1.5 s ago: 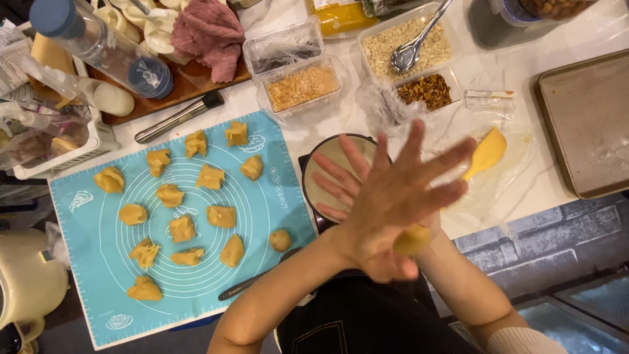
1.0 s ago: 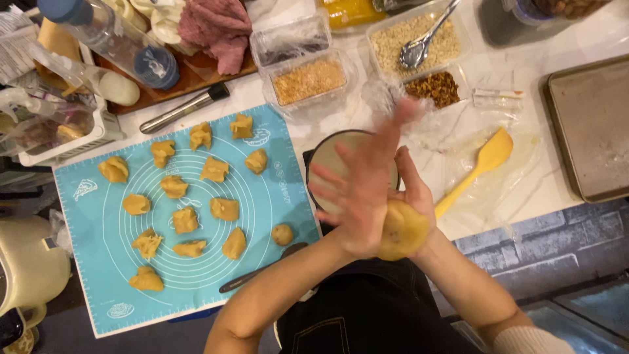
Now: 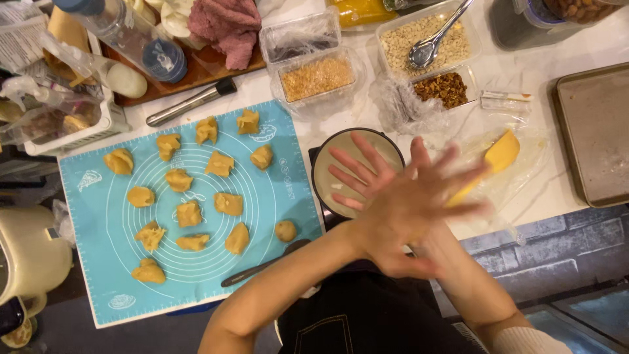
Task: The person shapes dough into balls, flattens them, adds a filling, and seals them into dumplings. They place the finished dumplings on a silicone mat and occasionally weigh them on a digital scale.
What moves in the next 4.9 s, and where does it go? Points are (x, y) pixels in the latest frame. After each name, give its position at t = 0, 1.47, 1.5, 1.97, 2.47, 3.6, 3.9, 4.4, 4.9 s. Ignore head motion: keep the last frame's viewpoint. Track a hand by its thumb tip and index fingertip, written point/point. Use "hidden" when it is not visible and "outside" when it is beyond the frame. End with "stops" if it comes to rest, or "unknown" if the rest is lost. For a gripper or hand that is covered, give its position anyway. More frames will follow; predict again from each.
yellow dough piece with dark specks: hidden (412, 220) (411, 221) (401, 234) (409, 219) (401, 232) (405, 223) (394, 215) (406, 219)
left hand: (454, 273)/(485, 217) (445, 236)/(466, 170) (441, 246)/(463, 182) (398, 258)/(432, 161) (316, 265)/(284, 189) (444, 218)/(443, 127) (396, 255)/(438, 176) (405, 228)/(414, 125) (425, 242)/(415, 171)
right hand: (429, 142)/(352, 135) (408, 146)/(343, 123) (405, 147)/(341, 126) (407, 147)/(339, 138) (400, 143)/(346, 124) (411, 140)/(343, 122) (405, 137)/(325, 130) (424, 145)/(367, 123) (444, 159)/(374, 125)

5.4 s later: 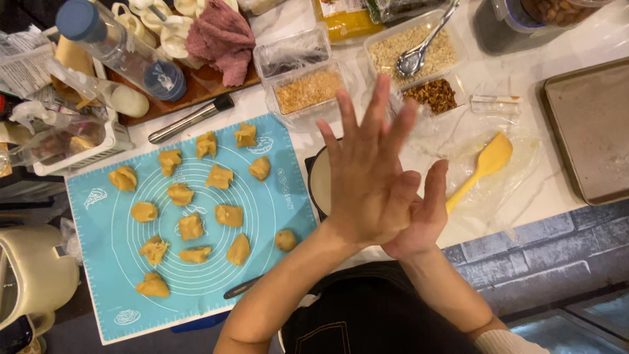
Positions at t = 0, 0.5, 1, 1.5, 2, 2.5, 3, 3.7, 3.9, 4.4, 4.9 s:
yellow dough piece with dark specks: (401, 203) (402, 194) (402, 206) (401, 220) (396, 219) (391, 219) (352, 226) (359, 238) (354, 235) (357, 235) (359, 236)
left hand: (405, 178)/(396, 120) (429, 256)/(414, 168) (472, 255)/(496, 184) (420, 239)/(442, 158) (496, 288)/(527, 217) (366, 236)/(355, 172) (328, 248)/(309, 167) (333, 233)/(332, 145) (338, 232)/(334, 147) (332, 231)/(330, 140) (335, 230)/(335, 148)
right hand: (439, 162)/(371, 131) (431, 154)/(383, 127) (425, 164)/(391, 114) (437, 160)/(391, 101) (452, 173)/(409, 128) (448, 156)/(386, 121) (379, 216)/(373, 139) (369, 217)/(354, 161) (368, 222)/(363, 162) (371, 219)/(356, 167) (367, 223)/(363, 162)

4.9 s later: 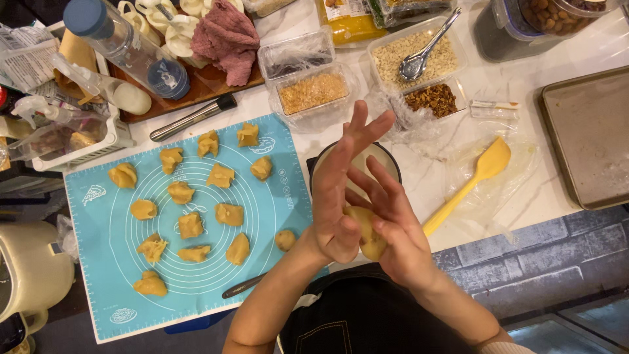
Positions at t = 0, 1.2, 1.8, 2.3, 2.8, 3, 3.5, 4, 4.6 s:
yellow dough piece with dark specks: (367, 232) hidden (406, 229) (385, 216) (401, 212) (406, 204) (404, 215) (402, 225) hidden
left hand: (346, 225)/(347, 142) (452, 286)/(469, 212) (396, 257)/(409, 166) (400, 238)/(404, 155) (351, 233)/(366, 139) (432, 288)/(426, 199) (409, 314)/(445, 252) (287, 229)/(317, 134) (420, 299)/(450, 226)
right hand: (372, 221)/(368, 161) (462, 189)/(410, 134) (468, 167)/(398, 125) (482, 171)/(409, 125) (494, 167)/(425, 116) (468, 169)/(405, 130) (452, 172)/(394, 128) (474, 195)/(401, 143) (489, 173)/(400, 123)

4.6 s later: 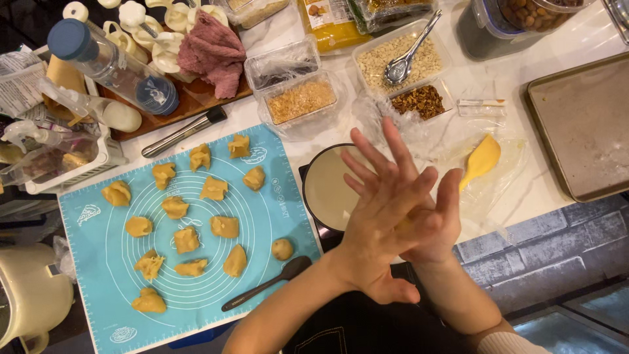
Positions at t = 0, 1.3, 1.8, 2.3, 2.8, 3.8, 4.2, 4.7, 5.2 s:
yellow dough piece with dark specks: hidden (395, 242) (404, 253) hidden hidden hidden hidden (380, 211) (380, 242)
left hand: (410, 296)/(436, 222) (404, 265)/(405, 203) (420, 306)/(424, 217) (442, 252)/(418, 152) (424, 243)/(401, 162) (372, 298)/(384, 192) (428, 237)/(393, 160) (398, 215)/(385, 150) (352, 289)/(351, 197)
right hand: (470, 168)/(384, 123) (484, 187)/(409, 133) (537, 201)/(429, 128) (485, 223)/(400, 168) (435, 203)/(401, 141) (473, 178)/(399, 124) (417, 213)/(381, 120) (448, 192)/(394, 155) (481, 215)/(424, 160)

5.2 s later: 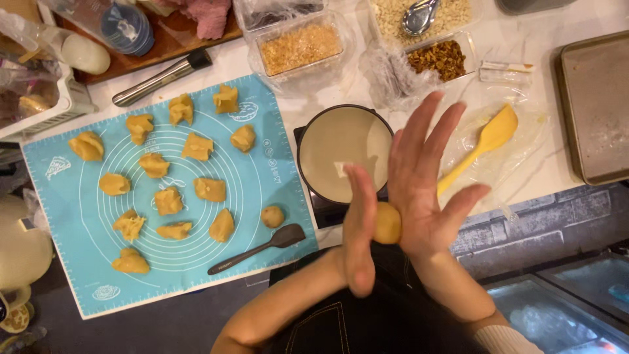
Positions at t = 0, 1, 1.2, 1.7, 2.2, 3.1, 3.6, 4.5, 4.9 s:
yellow dough piece with dark specks: (386, 223) (350, 159) (344, 148) (344, 148) (344, 148) (269, 167) (270, 183) stops
yellow dough piece: (243, 138) (243, 138) (243, 138) (243, 138) (243, 138) (243, 138) (239, 140) (343, 157) (407, 202)
left hand: (353, 275)/(358, 173) (364, 134)/(370, 116) (318, 139)/(341, 120) (239, 161)/(202, 139) (328, 169)/(318, 136) (285, 177)/(272, 150) (260, 161)/(239, 141) (358, 175)/(348, 137) (412, 228)/(412, 167)
right hand: (501, 200)/(446, 133) (530, 184)/(523, 129) (552, 190)/(551, 144) (544, 188)/(552, 155) (541, 188)/(546, 154) (479, 171)/(485, 142) (473, 172)/(471, 141) (471, 167)/(468, 136) (436, 148)/(392, 128)

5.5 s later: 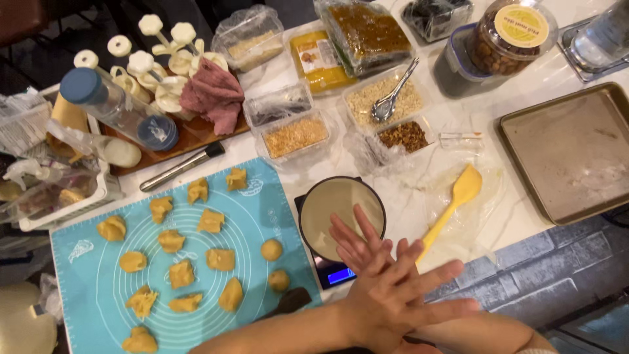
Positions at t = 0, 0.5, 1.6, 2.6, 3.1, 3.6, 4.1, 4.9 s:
yellow dough piece: (387, 253) (384, 263) (502, 184) (490, 170) (462, 158) (467, 154) (479, 157) (484, 161)
pinch of brown filling: hidden hidden hidden hidden hidden (477, 143) (488, 147) (483, 162)
left hand: (441, 351)/(463, 297) (380, 299)/(371, 209) (402, 158)/(402, 144) (402, 132)/(406, 129) (450, 140)/(452, 133) (471, 169)/(474, 145) (477, 180)/(485, 155) (484, 188)/(488, 156)
right hand: (408, 236)/(358, 209) (396, 194)/(339, 187) (536, 133)/(483, 115) (529, 127)/(486, 108) (488, 120)/(458, 96) (495, 114)/(459, 88) (500, 105)/(457, 79) (511, 107)/(462, 79)

